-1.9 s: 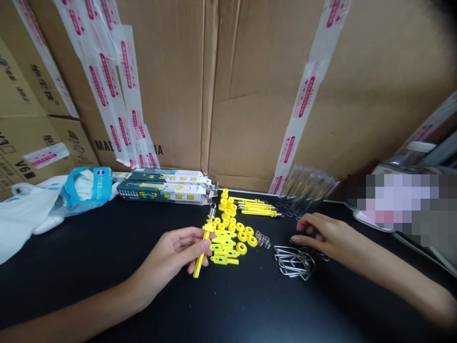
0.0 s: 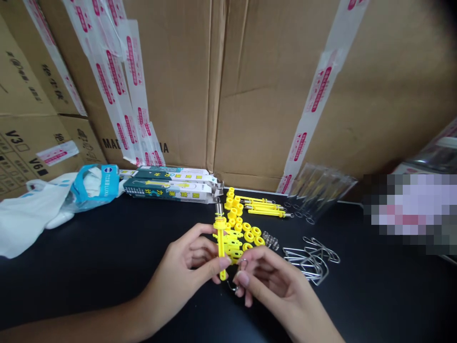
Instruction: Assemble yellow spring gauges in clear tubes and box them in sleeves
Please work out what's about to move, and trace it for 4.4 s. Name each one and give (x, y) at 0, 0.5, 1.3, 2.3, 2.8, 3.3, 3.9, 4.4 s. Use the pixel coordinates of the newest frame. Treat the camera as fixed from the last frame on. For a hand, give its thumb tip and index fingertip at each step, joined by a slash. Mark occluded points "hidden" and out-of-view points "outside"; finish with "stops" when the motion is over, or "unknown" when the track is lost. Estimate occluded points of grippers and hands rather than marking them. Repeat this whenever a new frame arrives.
yellow gauge rod with spring and collar: (221, 242) (222, 246) (220, 245) (220, 255) (217, 253) (220, 248) (216, 243) (224, 252)
metal wire hook: (238, 278) (235, 279) (234, 285) (236, 300) (228, 302) (234, 283) (232, 276) (231, 283)
left hand: (233, 257)/(220, 237) (238, 265)/(223, 242) (238, 266)/(220, 241) (239, 289)/(228, 248) (235, 288)/(227, 253) (235, 278)/(228, 244) (233, 267)/(218, 243) (241, 283)/(225, 252)
right hand: (237, 273)/(240, 270) (232, 270)/(247, 269) (232, 274)/(236, 274) (237, 270)/(235, 274) (229, 294)/(228, 286) (237, 285)/(241, 293) (241, 284)/(227, 278) (239, 299)/(235, 307)

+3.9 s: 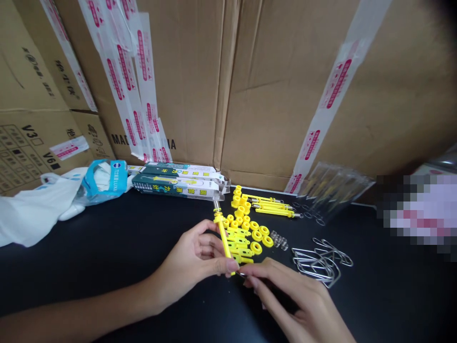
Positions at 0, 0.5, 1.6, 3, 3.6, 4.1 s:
yellow gauge rod with spring and collar: (224, 240) (233, 250) (234, 257) (235, 256) (237, 250) (243, 255)
metal wire hook: (242, 274) (240, 281) (241, 288) hidden (240, 282) (237, 291)
left hand: (242, 266)/(226, 240) (252, 282)/(233, 250) (255, 272)/(235, 250) (256, 267)/(234, 255) (257, 259)/(234, 250) (249, 265)/(248, 263)
right hand: (250, 283)/(236, 276) (249, 298)/(243, 305) (252, 304)/(253, 317) (251, 302)/(256, 324) (250, 297)/(254, 315) (266, 288)/(245, 264)

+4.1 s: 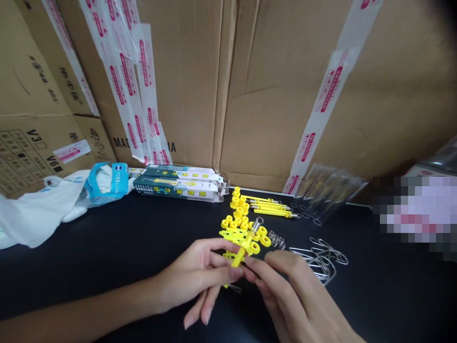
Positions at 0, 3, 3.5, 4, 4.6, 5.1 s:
yellow gauge rod with spring and collar: (241, 253) (246, 318) (246, 281) (234, 260) (235, 267) (236, 294)
metal wire hook: (236, 288) hidden hidden hidden hidden (258, 316)
left hand: (246, 262)/(246, 262) (242, 334)/outside (239, 303)/(228, 334) (237, 290)/(227, 332) (233, 309)/(237, 327) (242, 307)/(236, 330)

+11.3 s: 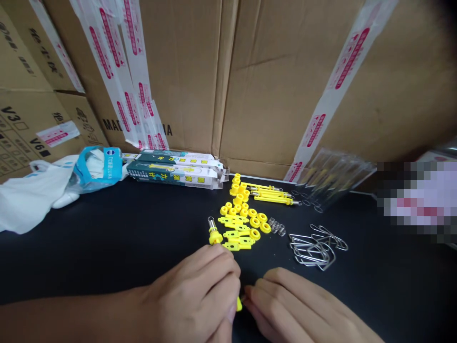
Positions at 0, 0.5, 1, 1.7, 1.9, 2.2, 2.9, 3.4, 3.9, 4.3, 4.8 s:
yellow gauge rod with spring and collar: (224, 262) (224, 268) (224, 264) (255, 273) (275, 258) (277, 253) (273, 261) (284, 258) (290, 245) (279, 246) (257, 253)
metal wire hook: (244, 298) (245, 292) (246, 287) (269, 327) (250, 296) (244, 278) (246, 280) (242, 266) (237, 260) (230, 266) hidden
left hand: (226, 294)/(239, 314) (234, 295)/(231, 330) (232, 291)/(239, 319) (242, 299)/(258, 312) (224, 287)/(234, 305) (229, 280)/(233, 306) (242, 270)/(245, 294) (236, 264)/(243, 286) (233, 256)/(249, 261) (238, 277)/(243, 268) (236, 266)/(228, 278)

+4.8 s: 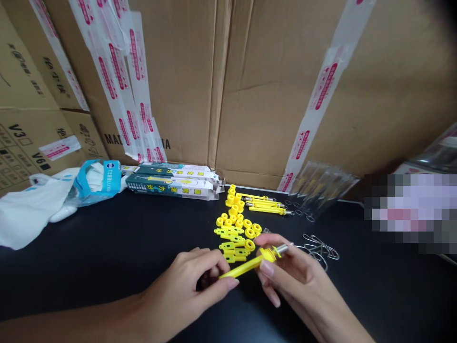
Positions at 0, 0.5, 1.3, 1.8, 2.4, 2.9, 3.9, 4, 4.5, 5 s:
yellow gauge rod with spring and collar: (251, 264) (248, 262) (221, 270) (215, 276) (212, 285) (214, 284) (207, 270) (208, 271) (207, 272) (204, 271)
metal wire hook: hidden hidden (188, 248) (184, 247) (181, 252) (182, 252) (182, 248) (183, 248) (183, 249) (179, 251)
flat yellow slotted hanger tab: (233, 258) (233, 258) (233, 258) (233, 258) (233, 258) (233, 258) (233, 258) (234, 261) (245, 263) (244, 279)
left hand: (232, 279)/(224, 290) (232, 279)/(233, 262) (235, 281)/(237, 262) (235, 281)/(233, 279) (243, 294)/(231, 293) (244, 291)/(234, 288) (222, 272)/(227, 275) (222, 273)/(227, 276) (223, 274)/(225, 271) (222, 272)/(224, 267)
right hand: (257, 258)/(252, 246) (270, 248)/(261, 241) (251, 271)/(244, 268) unknown

